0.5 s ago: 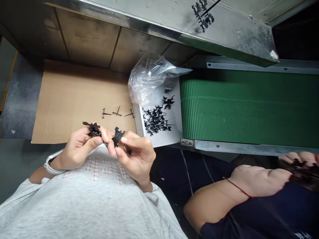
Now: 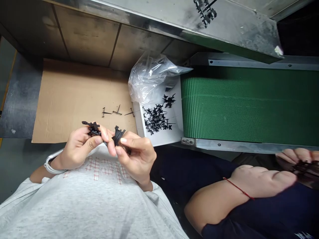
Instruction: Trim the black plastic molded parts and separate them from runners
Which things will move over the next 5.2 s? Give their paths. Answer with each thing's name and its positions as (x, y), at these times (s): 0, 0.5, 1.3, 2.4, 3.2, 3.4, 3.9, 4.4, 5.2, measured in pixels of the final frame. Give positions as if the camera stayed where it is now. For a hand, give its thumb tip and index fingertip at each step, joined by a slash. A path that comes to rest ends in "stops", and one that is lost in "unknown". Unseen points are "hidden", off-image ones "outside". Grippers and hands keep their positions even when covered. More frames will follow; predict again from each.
bunch of black plastic molded parts: (102, 131) (99, 130) (99, 132) (102, 139) (99, 121) (102, 122) (106, 125) (107, 126) (110, 129)
small metal trimming knife: (127, 149) (129, 143) (126, 144) (124, 142) (129, 134) (127, 131) (128, 128) (128, 125) (126, 129)
left hand: (100, 137)/(104, 142) (99, 135)/(104, 140) (98, 137)/(104, 141) (100, 143)/(107, 154) (103, 120)/(109, 117) (103, 121)/(113, 117) (102, 122)/(115, 118) (103, 121)/(113, 119) (107, 125)/(117, 126)
right hand: (112, 149)/(121, 145) (116, 143)/(113, 141) (120, 144)/(114, 143) (118, 146)/(127, 133) (134, 132)/(145, 121) (133, 130)/(142, 120) (122, 129)/(134, 121) (121, 129)/(129, 119) (118, 132)/(119, 121)

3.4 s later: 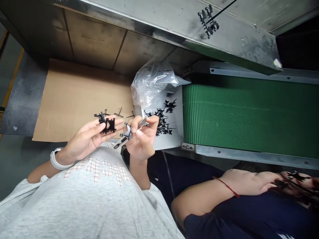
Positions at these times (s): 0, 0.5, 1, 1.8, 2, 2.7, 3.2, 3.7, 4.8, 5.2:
bunch of black plastic molded parts: (106, 123) (109, 126) (111, 126) (114, 130) (113, 129) (116, 123) (114, 126) (105, 122) (108, 128) (108, 130)
small metal trimming knife: (131, 133) (132, 129) (132, 127) (130, 131) (128, 130) (128, 128) (127, 129) (125, 135) (122, 134) (123, 137)
left hand: (107, 122)/(117, 118) (106, 122)/(119, 119) (106, 122)/(117, 121) (111, 126)/(121, 127) (111, 124)/(119, 125) (114, 118)/(115, 120) (109, 117)/(118, 122) (109, 118)/(111, 121) (113, 118)/(115, 133) (115, 121)/(113, 135)
right hand: (137, 132)/(146, 123) (126, 131)/(138, 123) (124, 130)/(134, 121) (121, 133)/(124, 123) (119, 133)/(123, 122) (118, 130)/(122, 120) (117, 131)/(123, 122) (123, 122)/(124, 118) (109, 136)/(114, 133) (109, 139)/(116, 136)

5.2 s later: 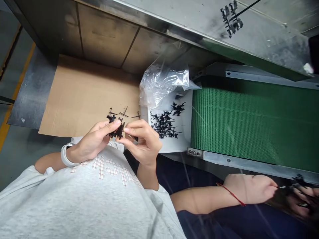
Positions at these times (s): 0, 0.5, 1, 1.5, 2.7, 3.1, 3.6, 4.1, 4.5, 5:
bunch of black plastic molded parts: (116, 127) (116, 129) (117, 130) (117, 129) (117, 128) (117, 127) (116, 127) (115, 125) (115, 126) (112, 118)
small metal trimming knife: (131, 136) (131, 138) (132, 139) (132, 139) (132, 138) (136, 136) (144, 137) (144, 134) (135, 135) (116, 149)
left hand: (124, 118)/(121, 133) (124, 121)/(120, 135) (123, 121)/(121, 136) (124, 121)/(125, 134) (125, 121)/(123, 135) (124, 120)/(121, 133) (118, 117)/(125, 127) (113, 114)/(118, 129) (116, 116)/(122, 133) (110, 109)/(118, 120)
right hand: (115, 137)/(124, 134) (115, 139)/(123, 136) (116, 138)/(123, 137) (115, 139)/(124, 138) (115, 139)/(124, 137) (114, 140)/(129, 130) (119, 139)/(135, 127) (120, 137)/(134, 124) (118, 137)/(132, 119) (120, 137)/(116, 140)

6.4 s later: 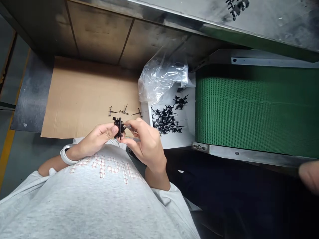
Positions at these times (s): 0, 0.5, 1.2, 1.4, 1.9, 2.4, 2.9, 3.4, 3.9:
small metal trimming knife: (130, 127) (129, 135) stops
left hand: (118, 125)/(118, 141) (119, 130)/(118, 147) (121, 131)/(116, 145) (121, 132)/(115, 146) (121, 132)/(115, 146) stops
right hand: (118, 137)/(123, 128) (117, 150)/(126, 139) (116, 149)/(125, 139) (116, 150)/(125, 139) (116, 150)/(125, 138) (116, 142)/(125, 139) (117, 142)/(124, 138) (114, 141)/(125, 141) (116, 149)/(124, 139)

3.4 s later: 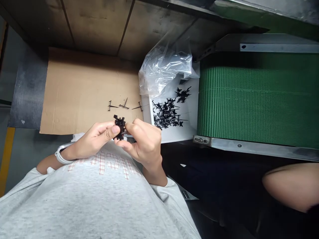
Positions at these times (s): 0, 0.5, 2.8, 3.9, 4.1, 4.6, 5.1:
bunch of black plastic molded parts: (120, 127) (121, 128) (115, 123) (121, 140) (121, 141) (121, 139) (121, 136)
small metal trimming knife: (128, 131) (129, 132) (133, 122) (134, 154) (135, 152) (135, 149) (134, 146)
left hand: (119, 126)/(113, 142) (121, 127)/(112, 143) (121, 120)/(109, 135) (113, 138)/(116, 159) (113, 139)/(117, 159) (113, 138)/(115, 158) (113, 137)/(106, 154)
right hand: (113, 137)/(125, 136) (115, 145)/(124, 134) (133, 129)/(123, 122) (130, 150)/(123, 156) (128, 149)/(127, 152) unknown

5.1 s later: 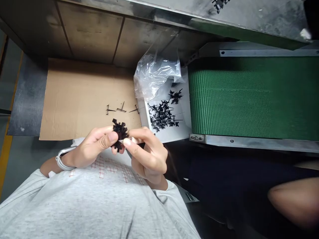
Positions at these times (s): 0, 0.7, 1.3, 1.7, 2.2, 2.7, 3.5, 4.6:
bunch of black plastic molded parts: (120, 133) (123, 134) (116, 124) (119, 94) (126, 66) (99, 86) (137, 79) hidden
small metal trimming knife: (132, 142) (141, 131) (136, 121) (155, 90) (119, 101) (157, 88) (123, 106) (130, 80)
clear plastic bag: (156, 73) (156, 73) (156, 73) (159, 67) (130, 81) (119, 80) (106, 74) (110, 72)
left hand: (112, 134)/(107, 151) (123, 134)/(118, 151) (119, 120)/(109, 131) (121, 92)/(116, 103) (130, 71)/(127, 71) (105, 87)/(103, 87) (141, 81)/(137, 80) unknown
right hand: (128, 143)/(119, 146) (121, 137)/(125, 122) (125, 116)/(122, 115) (153, 85)/(152, 82) (117, 104)/(113, 105) (152, 81)/(152, 77) (109, 94)/(112, 92) (128, 84)/(129, 81)

